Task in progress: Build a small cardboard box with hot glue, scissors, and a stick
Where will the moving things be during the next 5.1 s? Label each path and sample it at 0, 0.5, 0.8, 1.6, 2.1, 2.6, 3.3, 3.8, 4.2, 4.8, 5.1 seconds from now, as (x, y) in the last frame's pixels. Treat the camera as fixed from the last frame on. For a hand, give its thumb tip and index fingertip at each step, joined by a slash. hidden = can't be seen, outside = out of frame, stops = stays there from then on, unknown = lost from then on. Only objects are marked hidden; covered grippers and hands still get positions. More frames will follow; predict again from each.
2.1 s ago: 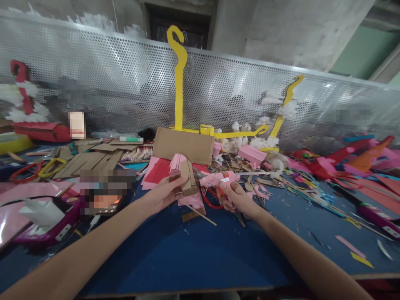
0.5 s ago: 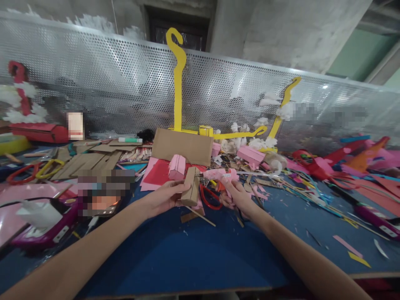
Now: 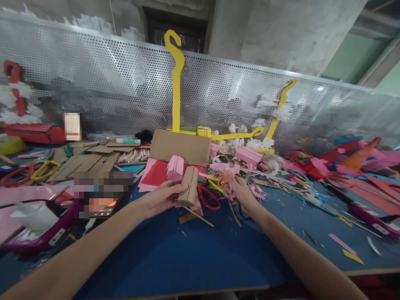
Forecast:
small brown cardboard box: (188, 187) (185, 180) (187, 182) (185, 181) (186, 182) (185, 181) (185, 175) (195, 175) (220, 160) (214, 164) (217, 163)
pink hot glue gun: (227, 171) (279, 168) (292, 185) (300, 192) (302, 193) stops
left hand: (188, 186)/(192, 185) (185, 180)/(187, 179) (186, 182)/(189, 182) (185, 181)/(187, 180) (186, 182)/(188, 180) (183, 178)/(187, 178) (184, 183)/(185, 171) (186, 182)/(182, 165) (177, 169)/(171, 183) (171, 181)/(162, 191) (164, 172)/(164, 163)
right hand: (226, 171)/(230, 184) (273, 169)/(274, 180) (282, 190)/(284, 191) (294, 194)/(304, 206) (296, 196)/(305, 207) (305, 203)/(312, 205) (199, 200)/(205, 167) (207, 187)/(208, 173) (224, 169)/(230, 162) (221, 174)/(226, 165) (224, 173)/(229, 163)

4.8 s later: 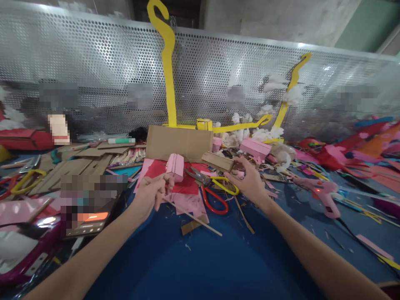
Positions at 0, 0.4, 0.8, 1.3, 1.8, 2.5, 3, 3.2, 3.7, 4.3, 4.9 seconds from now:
small brown cardboard box: (218, 162) (221, 161) (219, 162) (222, 168) (226, 170) (224, 171) (223, 171) (218, 179) (215, 187) stops
small pink paper-covered box: (175, 167) (175, 167) (175, 167) (175, 167) (176, 167) (177, 166) (178, 171) (189, 180) (196, 185) stops
left hand: (168, 187)/(157, 201) (160, 176)/(160, 165) (158, 179)/(149, 176) (152, 175)/(146, 182) (176, 179)/(165, 171) (181, 177)/(175, 158) (182, 180)/(179, 159) (193, 190)/(192, 168) (199, 198)/(197, 173) stops
right hand: (226, 173)/(232, 161) (230, 171)/(235, 159) (228, 173)/(233, 161) (227, 175)/(230, 163) (227, 176)/(227, 163) (226, 178)/(225, 165) (224, 180)/(225, 165) (219, 187)/(219, 172) (215, 194)/(212, 177) (215, 196)/(213, 174) (215, 197)/(214, 177)

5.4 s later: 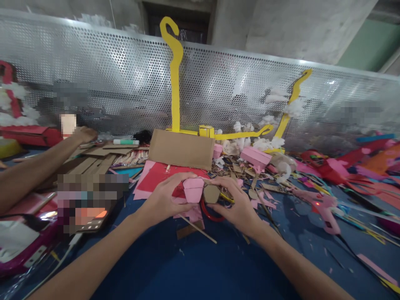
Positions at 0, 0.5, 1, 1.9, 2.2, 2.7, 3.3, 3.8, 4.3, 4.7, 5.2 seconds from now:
small brown cardboard box: (211, 193) (211, 194) (211, 194) (212, 194) (211, 194) (211, 195) (212, 195) (211, 195) (211, 195) (212, 182) (217, 173)
small pink paper-covered box: (193, 189) (193, 190) (193, 190) (194, 191) (194, 191) (193, 191) (194, 191) (193, 192) (193, 191) (185, 185) (183, 182)
left hand: (195, 203)/(195, 176) (195, 203)/(196, 177) (195, 203)/(196, 177) (194, 204)/(196, 178) (194, 204)/(196, 178) (194, 205)/(196, 178) (194, 204)/(196, 178) (194, 205)/(196, 179) (194, 205)/(195, 179) (186, 196)/(187, 172) (186, 191)/(190, 171)
right hand: (211, 203)/(211, 183) (212, 202)/(210, 183) (213, 203)/(210, 184) (212, 204)/(210, 184) (213, 204)/(210, 184) (213, 204)/(209, 184) (213, 204)/(209, 184) (214, 204)/(209, 184) (214, 204)/(209, 183) (218, 195)/(221, 177) (223, 188)/(233, 175)

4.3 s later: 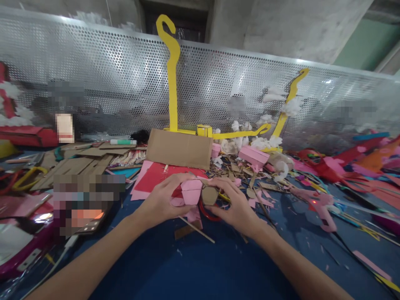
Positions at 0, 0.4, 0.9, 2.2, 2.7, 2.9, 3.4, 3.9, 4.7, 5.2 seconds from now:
small brown cardboard box: (209, 195) (210, 182) (215, 173) (202, 189) (208, 188) (208, 190) (204, 192) stops
small pink paper-covered box: (191, 192) (183, 185) (181, 183) (187, 194) (187, 198) (186, 199) (185, 200) (185, 201) (183, 198) (184, 197)
left hand: (192, 205)/(193, 179) (184, 197)/(184, 173) (184, 191)/(188, 172) (197, 202)/(195, 181) (197, 199)/(197, 186) (197, 199)/(198, 188) (201, 202)/(199, 195) (200, 200)/(200, 193) (191, 186)/(189, 182) (192, 190)/(190, 183)
right hand: (212, 204)/(207, 183) (216, 196)/(219, 177) (221, 188)/(231, 175) (209, 203)/(208, 185) (217, 193)/(209, 179) (217, 190)/(209, 180) (213, 194)/(207, 181) (211, 194)/(207, 182) (209, 198)/(204, 182) (209, 199)/(206, 182)

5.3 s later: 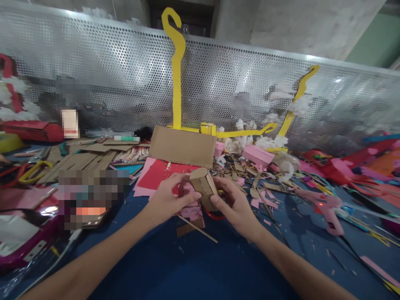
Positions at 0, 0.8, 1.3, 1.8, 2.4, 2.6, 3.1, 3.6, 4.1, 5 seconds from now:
small brown cardboard box: (204, 190) (237, 169) (233, 172) (226, 175) (234, 167) stops
small pink paper-covered box: (188, 194) (173, 168) stops
scissors with red and yellow handles: (216, 214) (216, 214) (216, 214) (216, 214) (216, 214) (216, 214) (216, 214) (211, 193) (215, 193) (219, 188)
thin wooden stick: (198, 228) (198, 228) (198, 228) (200, 229) (192, 188) (199, 188) (191, 189) (188, 190) (189, 192) (189, 197)
small cardboard strip: (188, 227) (188, 227) (188, 227) (186, 230) (188, 212) (190, 210) hidden hidden hidden (188, 183)
left hand: (199, 193)/(196, 181) (171, 178)/(175, 178) (183, 196)/(189, 195) (193, 226)/(191, 211) (185, 194)/(190, 195) (195, 219)/(199, 207) (184, 196)/(183, 200) (181, 181)/(187, 178) (179, 184)/(187, 188) (182, 180)/(187, 178)
right hand: (213, 196)/(211, 179) (247, 170)/(241, 168) (243, 171)/(236, 168) (235, 173)/(231, 171) (239, 173)/(245, 165) (237, 174)/(243, 165) (228, 178)/(227, 171) (212, 199)/(211, 182) (221, 200)/(216, 189) (228, 197)/(223, 186)

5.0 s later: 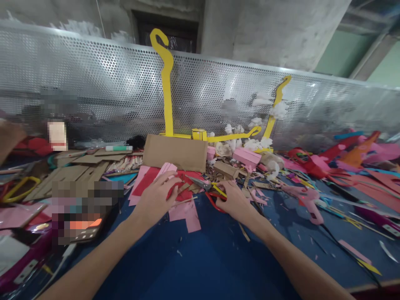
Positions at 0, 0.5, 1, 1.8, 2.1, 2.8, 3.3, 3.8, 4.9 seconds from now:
small pink paper-covered box: (166, 172) (166, 172) (165, 173) (157, 166) (158, 167) (145, 164) stops
large flat cardboard sheet: (175, 153) (175, 153) (176, 151) (225, 139) (228, 146) (222, 146) (221, 147) (222, 151) (229, 152)
scissors with red and yellow handles: (212, 190) (215, 186) (224, 190) stops
left hand: (176, 185)/(181, 183) (174, 191)/(175, 189) (167, 186)/(170, 185) (153, 178)/(157, 167) (156, 180)/(156, 163) (141, 175)/(142, 162) (182, 197)/(178, 195) (188, 198)/(189, 199) (216, 200)/(217, 198)
right hand: (221, 198)/(216, 188) (214, 180)/(213, 176) (205, 148)/(208, 144) (252, 161)/(253, 160) (258, 162)/(255, 161) (253, 164)/(251, 162) (251, 166)/(255, 166) (252, 165)/(255, 163) (257, 166)/(260, 163)

